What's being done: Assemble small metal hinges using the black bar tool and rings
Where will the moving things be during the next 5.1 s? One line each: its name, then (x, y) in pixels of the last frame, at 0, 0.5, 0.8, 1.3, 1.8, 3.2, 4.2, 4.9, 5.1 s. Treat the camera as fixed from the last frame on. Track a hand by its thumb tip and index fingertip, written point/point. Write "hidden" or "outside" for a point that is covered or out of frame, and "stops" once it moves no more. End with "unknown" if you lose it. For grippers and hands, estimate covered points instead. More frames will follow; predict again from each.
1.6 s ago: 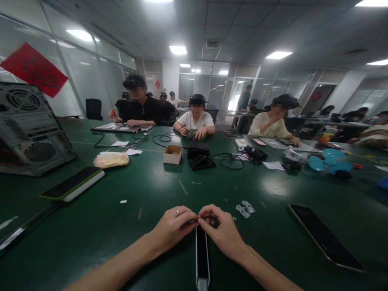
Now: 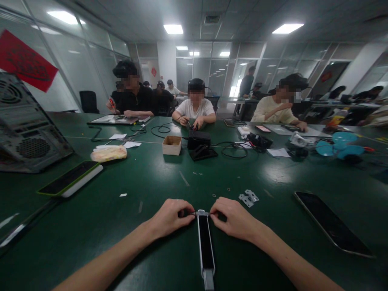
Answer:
right hand: (213, 216)/(212, 218) (213, 216)/(212, 218) (213, 216)/(212, 218) (214, 216)/(212, 218) (213, 216)/(212, 218) (214, 216)/(212, 218) (238, 187)/(234, 188) (216, 219)/(216, 218) (212, 216)/(212, 217)

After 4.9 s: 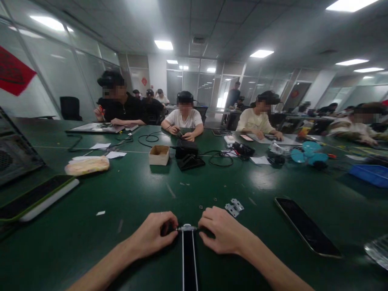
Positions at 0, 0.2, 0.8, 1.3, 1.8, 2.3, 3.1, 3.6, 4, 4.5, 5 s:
black bar tool with silver frame: (189, 257) (189, 259) (188, 257) (188, 263) (185, 257) (184, 263) stops
small metal hinge bracket: (232, 210) (232, 210) (231, 209) (231, 208) (192, 219) (173, 222) (168, 229) (171, 229) (174, 231) (176, 233) hidden
small metal hinge bracket: (237, 205) (237, 205) (235, 204) (234, 203) (198, 210) (196, 212) (210, 231) (210, 231) (211, 230) (211, 230) (212, 235)
left hand: (176, 232)/(176, 230) (176, 232)/(177, 231) (179, 230)/(179, 228) (178, 228)/(178, 226) (181, 235)/(178, 230) (175, 218)/(172, 223) (171, 224)/(170, 221) (174, 223)/(174, 222) (176, 224)/(175, 221) (174, 227)/(175, 226) (174, 233)/(177, 230)
right hand: (203, 233)/(202, 232) (199, 231)/(199, 232) (223, 200)/(224, 200) (238, 203)/(239, 208) (203, 215)/(203, 221) (197, 221)/(199, 229) (204, 231)/(208, 233) (199, 230)/(197, 232) (199, 231)/(198, 234) (202, 231)/(202, 231) (219, 235)/(219, 235)

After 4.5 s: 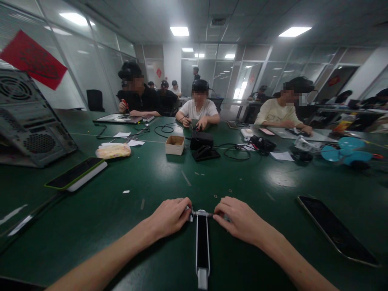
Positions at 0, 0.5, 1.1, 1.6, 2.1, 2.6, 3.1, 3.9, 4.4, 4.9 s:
black bar tool with silver frame: (202, 242) (204, 242) (204, 241) (202, 241) (202, 235) (203, 238) (203, 237) (203, 239) stops
small metal hinge bracket: (226, 217) (226, 222) (223, 218) (214, 216) stops
right hand: (216, 216)/(216, 217) (233, 222)/(233, 222) (220, 226)/(217, 217) (211, 222)/(206, 215) (213, 218)/(208, 211) (228, 197)/(223, 193) (223, 197)/(219, 195) (231, 192)/(229, 194) (214, 211)/(215, 217) (212, 211)/(214, 220)

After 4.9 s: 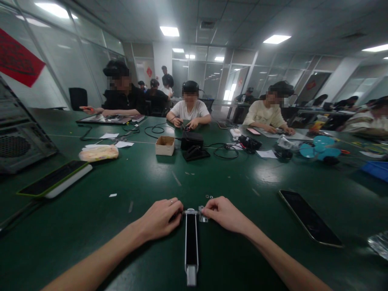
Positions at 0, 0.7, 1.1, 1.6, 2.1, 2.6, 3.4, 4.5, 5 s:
left hand: (179, 215)/(182, 216) (180, 215)/(182, 215) (180, 215)/(182, 215) (179, 215)/(181, 215) (179, 214)/(180, 211) (182, 215)/(184, 210) (175, 202)/(175, 203) (178, 217)/(180, 213) (181, 219)/(182, 213)
right hand: (202, 210)/(203, 218) (203, 213)/(203, 217) (202, 216)/(201, 215) (210, 201)/(208, 201) (211, 198)/(207, 200) (207, 202)/(201, 206) (200, 207)/(196, 208) (206, 216)/(204, 216) (203, 216)/(202, 216)

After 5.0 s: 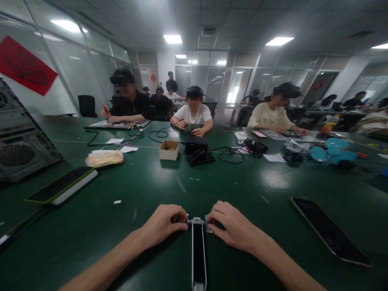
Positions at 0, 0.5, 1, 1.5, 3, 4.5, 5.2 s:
right hand: (210, 225)/(208, 226) (210, 226)/(209, 226) (210, 226)/(209, 227) (210, 226)/(209, 227) (223, 209)/(218, 200) (210, 225)/(207, 223) (212, 228)/(211, 225)

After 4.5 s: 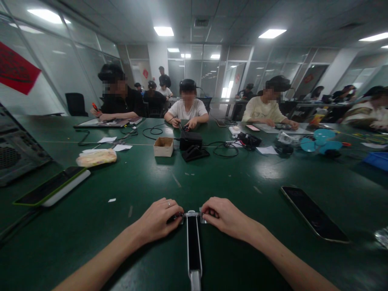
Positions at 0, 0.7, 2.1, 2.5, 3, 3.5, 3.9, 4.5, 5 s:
black bar tool with silver frame: (193, 242) (193, 242) (194, 242) (193, 242) (192, 233) (193, 236) (192, 238) (194, 241) (193, 242)
right hand: (204, 217)/(202, 216) (206, 220)/(206, 217) (204, 218)/(202, 216) (203, 215)/(201, 216) (204, 216)/(202, 218) (204, 215)/(202, 217) (204, 217)/(202, 216) (210, 211)/(203, 213) (221, 197)/(215, 199)

